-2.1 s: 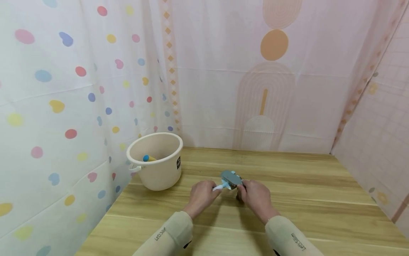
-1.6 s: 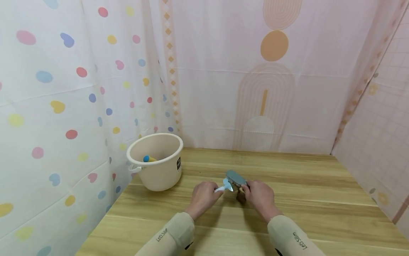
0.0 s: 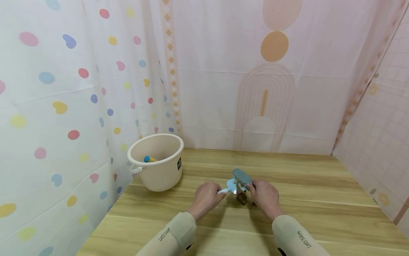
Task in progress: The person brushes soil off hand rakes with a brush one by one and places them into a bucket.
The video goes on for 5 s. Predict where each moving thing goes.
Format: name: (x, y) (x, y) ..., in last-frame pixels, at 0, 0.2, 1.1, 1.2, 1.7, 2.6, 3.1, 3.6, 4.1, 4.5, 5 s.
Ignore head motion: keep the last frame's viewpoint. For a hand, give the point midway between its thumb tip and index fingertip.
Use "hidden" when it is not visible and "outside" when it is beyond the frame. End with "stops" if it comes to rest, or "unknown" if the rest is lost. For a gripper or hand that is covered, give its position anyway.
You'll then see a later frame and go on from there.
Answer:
grey-blue scrub brush: (245, 180) (245, 177) (242, 180) (242, 180) (243, 178) (235, 181) (243, 182) (247, 181) (254, 178) (236, 182) (247, 180)
right hand: (238, 185) (238, 183) (234, 185) (234, 184) (236, 183) (230, 188) (236, 188) (241, 189) (247, 185) (231, 186) (240, 188)

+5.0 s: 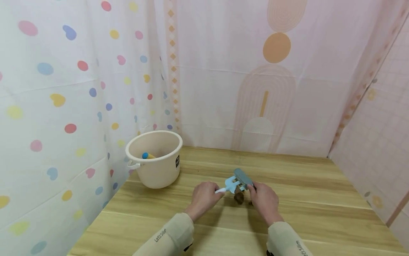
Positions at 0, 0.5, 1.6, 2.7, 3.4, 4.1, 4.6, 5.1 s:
grey-blue scrub brush: (246, 180) (242, 178) (238, 182) (241, 181) (237, 181) (241, 179) (245, 176) (237, 181)

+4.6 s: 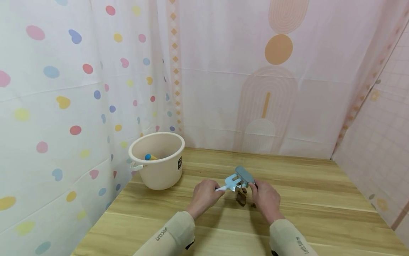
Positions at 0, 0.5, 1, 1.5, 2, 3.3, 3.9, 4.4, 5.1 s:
grey-blue scrub brush: (247, 178) (239, 183) (242, 181) (244, 179) (246, 177) (241, 182) (243, 182) stops

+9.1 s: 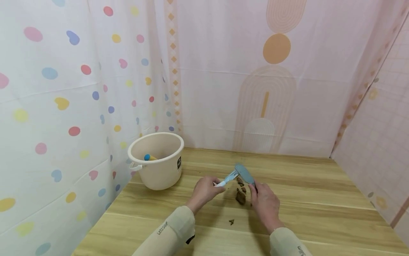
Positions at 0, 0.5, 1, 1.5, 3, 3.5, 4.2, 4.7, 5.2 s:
grey-blue scrub brush: (247, 176) (240, 179) (246, 177) (241, 180) (245, 178) (243, 175) (246, 177) (239, 179) (246, 178)

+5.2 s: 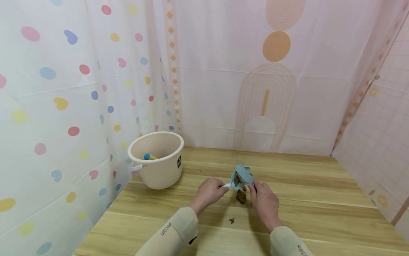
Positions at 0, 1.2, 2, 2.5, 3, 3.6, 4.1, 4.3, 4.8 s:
right hand: (240, 181) (240, 182) (242, 184) (239, 187) (242, 186) (240, 189) (243, 186) (239, 186) (237, 189)

